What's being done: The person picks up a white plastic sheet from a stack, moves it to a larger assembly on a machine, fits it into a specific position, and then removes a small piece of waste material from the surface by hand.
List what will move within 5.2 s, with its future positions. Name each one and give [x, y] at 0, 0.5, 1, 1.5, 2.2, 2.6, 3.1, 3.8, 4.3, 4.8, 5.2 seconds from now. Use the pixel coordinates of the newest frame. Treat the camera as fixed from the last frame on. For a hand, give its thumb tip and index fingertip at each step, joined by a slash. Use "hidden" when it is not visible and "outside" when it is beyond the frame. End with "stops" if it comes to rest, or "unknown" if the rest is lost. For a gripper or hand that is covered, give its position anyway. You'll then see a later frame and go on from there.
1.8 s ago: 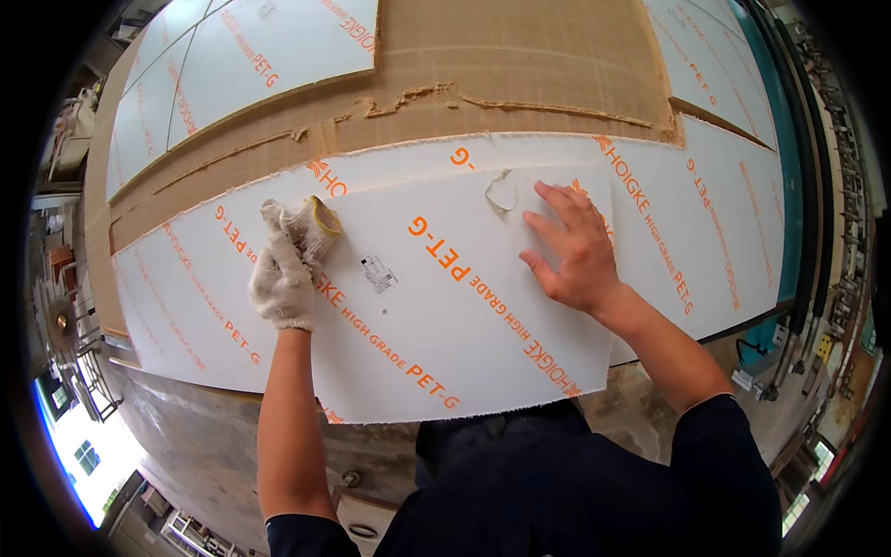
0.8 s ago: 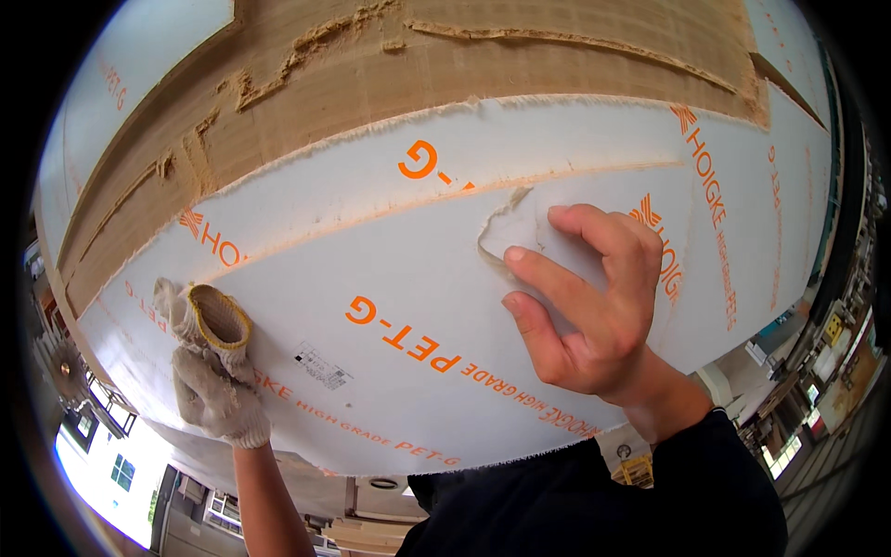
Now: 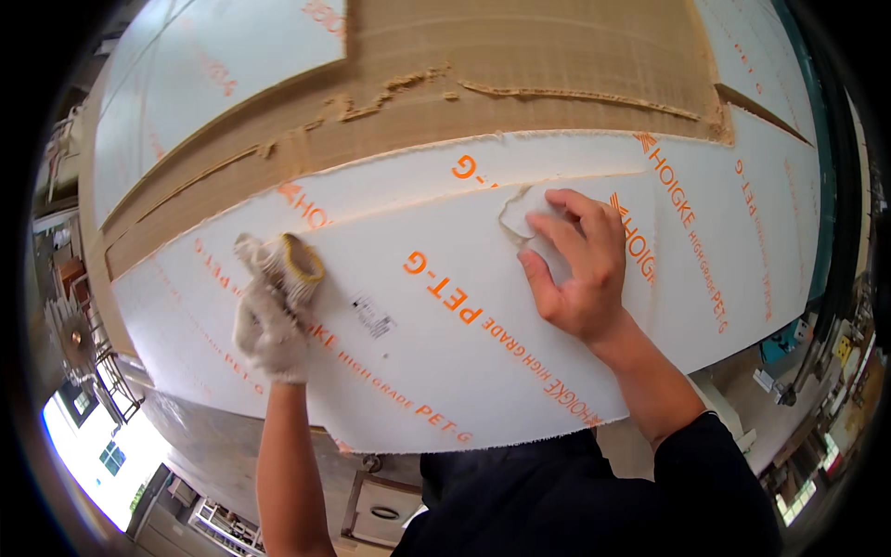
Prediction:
small white PET-G panel: [459, 317] [468, 292] [460, 286] [466, 274] [449, 282] [445, 281] [441, 276] [640, 267] [747, 236] [756, 223] [757, 223]
loose white work glove with yellow cuff: [285, 269] [299, 269] [364, 438] [360, 433] [355, 434] [354, 433] [351, 426] [443, 438] [610, 397] hidden hidden
left hand: [255, 289]/[274, 294] [245, 291]/[257, 286] [369, 413]/[332, 377] [363, 400]/[327, 363] [356, 398]/[318, 360] [351, 398]/[322, 370] [347, 389]/[322, 367] [505, 392]/[477, 369] [664, 356]/[645, 338] [686, 348]/[672, 332] [692, 347]/[679, 319]
right hand: [531, 260]/[531, 227] [586, 377]/[612, 335] [612, 366]/[634, 332] [609, 356]/[637, 319] [599, 362]/[621, 323] [598, 357]/[616, 317] [595, 356]/[615, 314] [698, 334]/[720, 303] [765, 293]/[779, 273] [781, 272]/[786, 266] [789, 266]/[790, 265]

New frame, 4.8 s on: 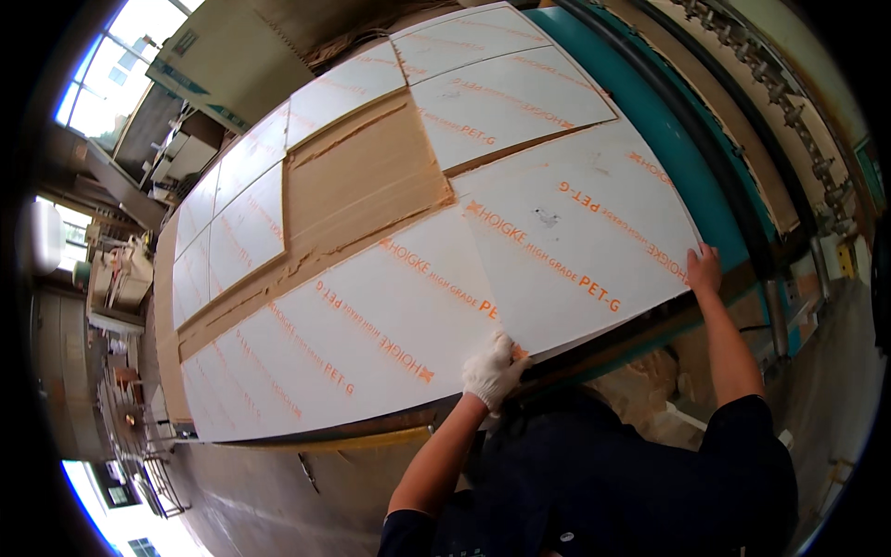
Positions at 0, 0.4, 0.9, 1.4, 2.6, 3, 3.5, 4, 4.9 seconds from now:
loose white work glove with yellow cuff: hidden hidden hidden [513, 390] hidden hidden hidden hidden [436, 423]
left hand: [529, 361]/[508, 351] [535, 358]/[512, 340] [536, 361]/[517, 344] [524, 362]/[504, 353] [539, 354]/[516, 337] [542, 362]/[520, 350] [542, 358]/[525, 345] [542, 357]/[529, 343] [393, 391]/[404, 398]
right hand: [689, 251]/[698, 243] [694, 240]/[702, 238] [691, 240]/[697, 238] [680, 238]/[685, 236] [694, 229]/[700, 227] [698, 238]/[704, 236] [699, 230]/[705, 228] [697, 228]/[703, 228] [694, 239]/[700, 237]

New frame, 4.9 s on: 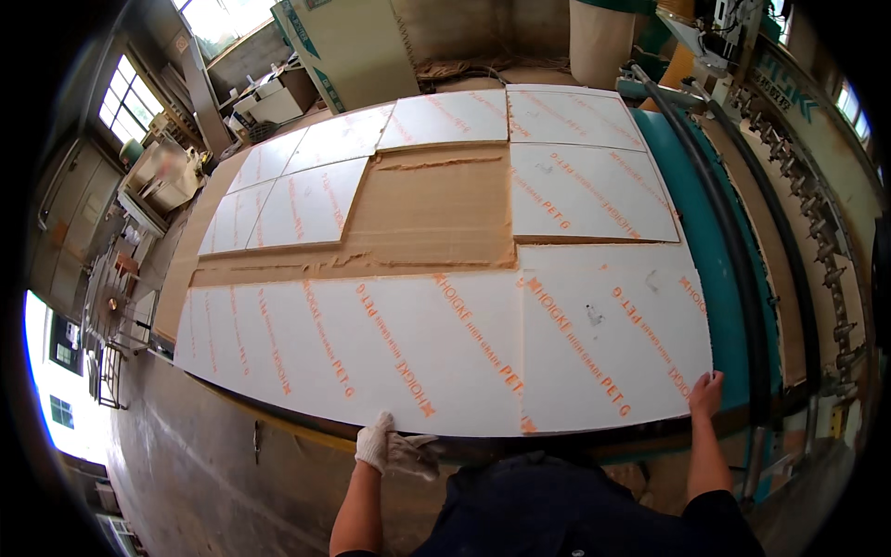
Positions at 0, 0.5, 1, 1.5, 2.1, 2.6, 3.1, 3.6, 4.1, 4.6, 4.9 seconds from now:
small white PET-G panel: [620, 337] [621, 326] [622, 335] [619, 333] [599, 336] [620, 334] [618, 331] [611, 336] [600, 367] [591, 369] [579, 394]
long white PET-G panel: [411, 351] [396, 334] [414, 341] [410, 334] [417, 323] [404, 321] stops
loose white work glove with yellow cuff: [412, 455] [419, 450] [411, 451] [407, 448] hidden hidden hidden hidden hidden [497, 480] [507, 470]
left hand: [385, 411]/[392, 422] [386, 404]/[392, 417] [381, 400]/[390, 412] [374, 394]/[380, 407] [459, 433]/[450, 420] [513, 429]/[496, 420] [517, 437]/[502, 425] [519, 434]/[501, 424] [464, 416]/[453, 422] [500, 438]/[500, 453] [514, 432]/[506, 450]
right hand: [708, 373]/[713, 373] [712, 371]/[717, 372] [710, 375]/[716, 376] [708, 372]/[715, 372] [700, 373]/[707, 372] [690, 378]/[697, 375] [694, 380]/[702, 377] [694, 384]/[701, 382] [657, 441]/[657, 446] [668, 417]/[653, 416] [674, 431]/[657, 426]

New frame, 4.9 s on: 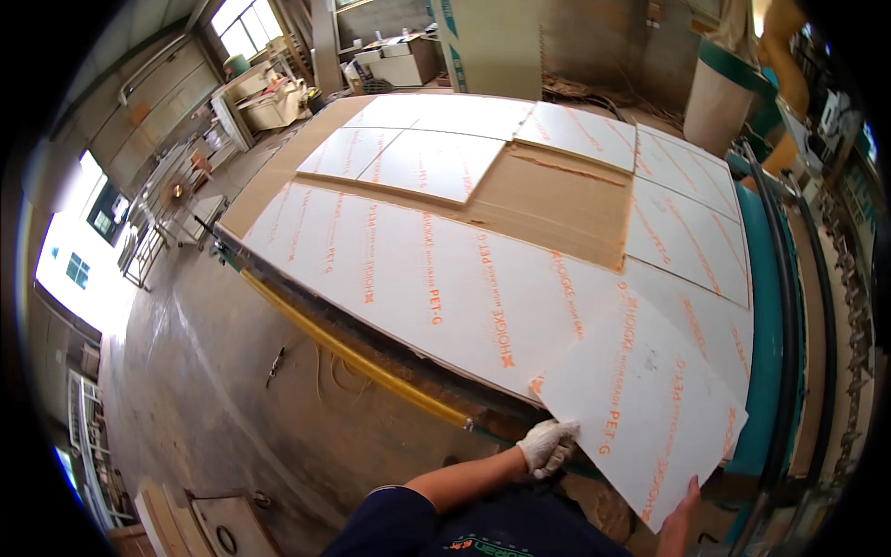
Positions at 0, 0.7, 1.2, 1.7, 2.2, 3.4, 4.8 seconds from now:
small white PET-G panel: [643, 404] [309, 356] [203, 354] [197, 274] [249, 190] [247, 195] [279, 128]
loose white work glove with yellow cuff: [557, 457] [289, 443] [220, 438] [205, 399] [190, 346] [209, 262] [218, 216]
left hand: [576, 422]/[564, 438] [285, 424]/[293, 409] [210, 420]/[219, 414] [195, 387]/[198, 389] [186, 336]/[185, 340] [215, 245]/[222, 245] [212, 201]/[219, 196]
right hand: [696, 474]/[681, 467] [473, 391]/[468, 370] [252, 327]/[259, 333] [221, 267]/[225, 267] [254, 211]/[259, 206] [228, 279]/[235, 280] [273, 104]/[287, 96]

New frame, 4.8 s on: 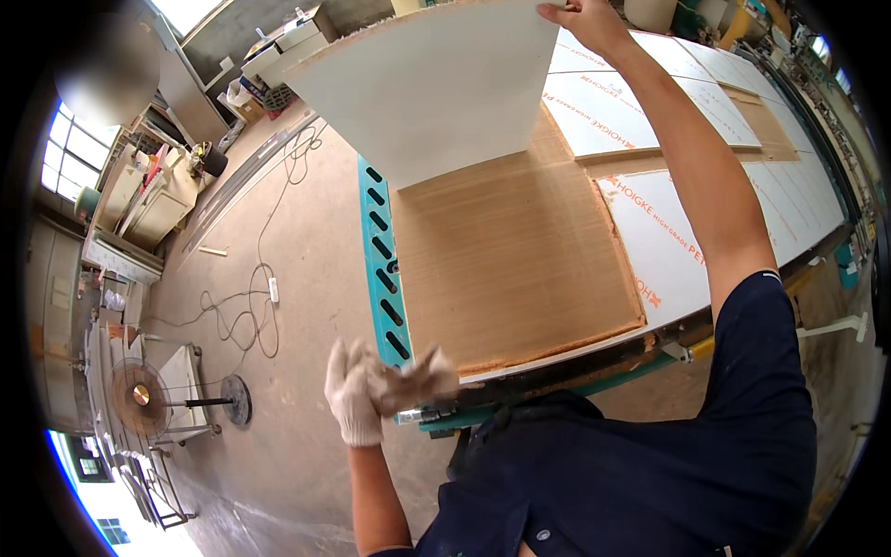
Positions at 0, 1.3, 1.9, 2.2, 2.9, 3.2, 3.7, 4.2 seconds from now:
small white PET-G panel: [439, 91] [491, 258] [484, 261] [486, 261] [495, 243] stops
loose white work glove with yellow cuff: [418, 382] [462, 398] [465, 408] [471, 408] [412, 438] [464, 443] [567, 442] [671, 426]
left hand: [359, 369]/[340, 342] [425, 371]/[440, 366] [431, 370]/[414, 355] [444, 376]/[428, 358] [397, 429]/[388, 422] [431, 437]/[424, 430] [518, 399]/[518, 384] [706, 400]/[708, 384]
right hand: [540, 12]/[560, 2] [602, 320]/[598, 315] [567, 349]/[569, 315] [567, 348]/[571, 317] [629, 312]/[645, 285] [653, 315]/[673, 300] [629, 381]/[645, 363] [661, 423]/[681, 390]

